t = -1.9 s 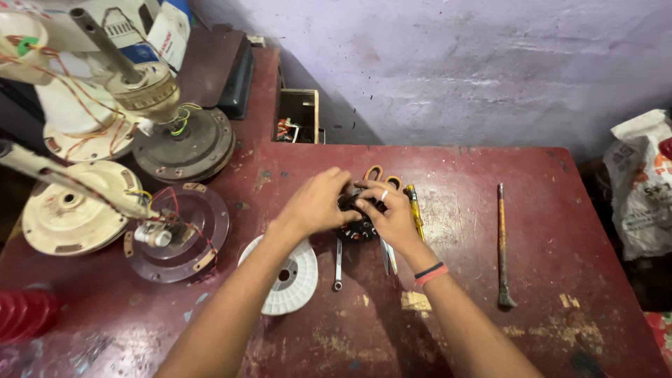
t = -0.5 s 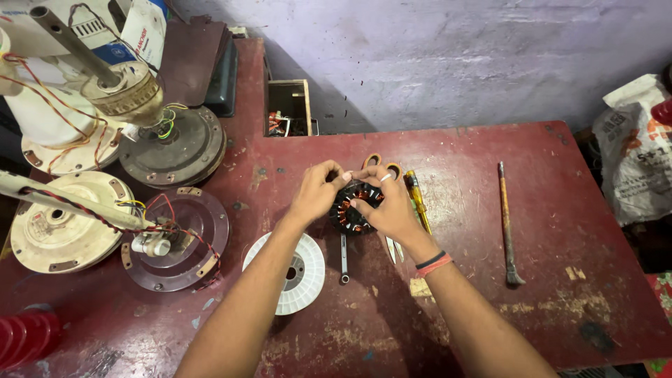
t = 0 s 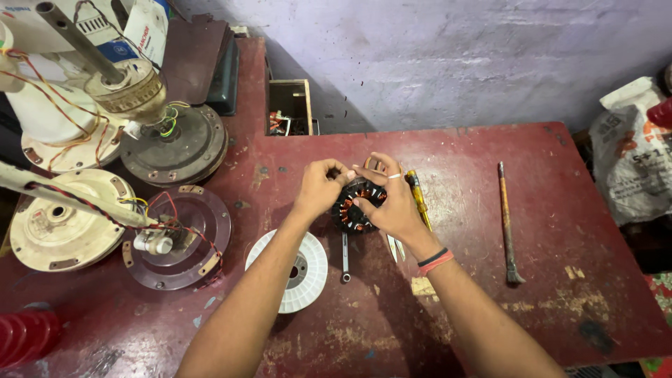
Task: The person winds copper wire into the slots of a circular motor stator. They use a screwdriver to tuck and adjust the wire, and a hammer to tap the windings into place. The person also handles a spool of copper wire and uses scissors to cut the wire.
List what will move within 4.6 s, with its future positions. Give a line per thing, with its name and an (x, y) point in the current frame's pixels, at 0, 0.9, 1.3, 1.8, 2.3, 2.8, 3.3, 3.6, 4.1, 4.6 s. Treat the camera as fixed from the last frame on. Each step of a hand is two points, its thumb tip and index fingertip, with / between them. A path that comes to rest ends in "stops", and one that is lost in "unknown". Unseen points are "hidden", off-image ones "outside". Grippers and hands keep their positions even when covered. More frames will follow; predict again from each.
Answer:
black motor stator with copper windings: (359, 207) (379, 202) (366, 198) (374, 203) stops
yellow-handled screwdriver: (420, 205) (420, 205) (420, 205) (420, 205) (420, 205) (433, 199) (472, 205) (455, 216) (431, 228) (421, 242)
left hand: (352, 173)/(348, 176) (360, 217)/(360, 218) (352, 182)/(354, 165) (365, 190)/(362, 177) (377, 187)/(377, 172) (377, 195)/(375, 176) stops
right hand: (356, 201)/(374, 156) (381, 191)/(382, 172) (368, 200)/(366, 180) (376, 255)/(374, 253) (415, 256)/(415, 242) (431, 242)/(431, 233) (410, 191)/(405, 187) (401, 196)/(398, 194) (389, 199)/(390, 193) (385, 201)/(387, 196)

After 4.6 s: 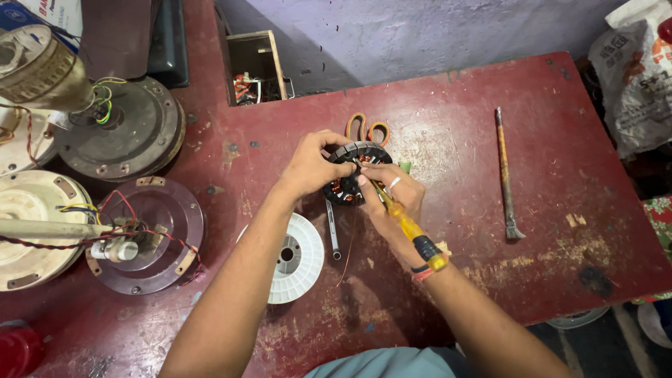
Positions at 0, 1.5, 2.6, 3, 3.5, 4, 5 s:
yellow-handled screwdriver: (405, 223) (412, 206) (441, 205) (435, 219) stops
thin copper wire strand: (346, 260) (346, 260) hidden hidden hidden hidden (349, 178)
left hand: (352, 170)/(352, 149) (348, 172)/(351, 149) (349, 170)/(349, 150) (350, 170)/(352, 149) (346, 171)/(353, 144) (345, 169)/(353, 142) (349, 177)/(337, 156)
right hand: (363, 176)/(365, 170) (363, 175)/(366, 174) (439, 217)/(453, 220) (392, 190)/(396, 202) (353, 169)/(352, 163) (343, 148)/(338, 137) (359, 189)/(353, 179)

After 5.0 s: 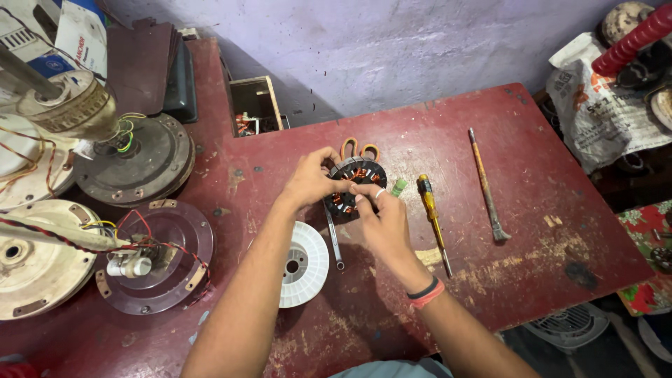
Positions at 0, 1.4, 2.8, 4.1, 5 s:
thin copper wire strand: (352, 187) (366, 206) (364, 204) (359, 190) (365, 205)
right hand: (361, 197)/(354, 189) (380, 219)/(369, 219) (370, 217)/(364, 222) (367, 195)/(359, 203) (373, 230)/(364, 231)

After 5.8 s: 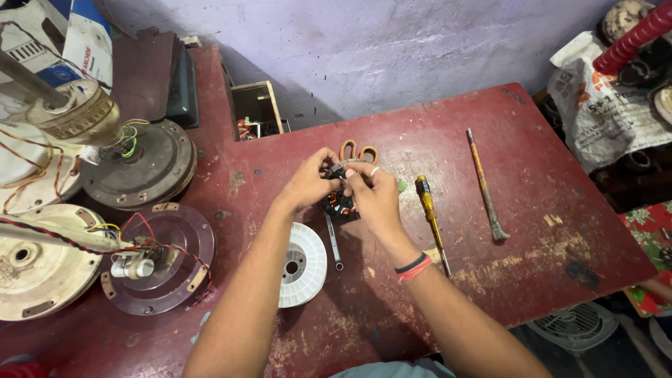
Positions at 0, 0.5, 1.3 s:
thin copper wire strand: (345, 170) (354, 202) hidden
right hand: (349, 174)/(343, 167) (358, 208)/(352, 206) (379, 226)/(362, 230)

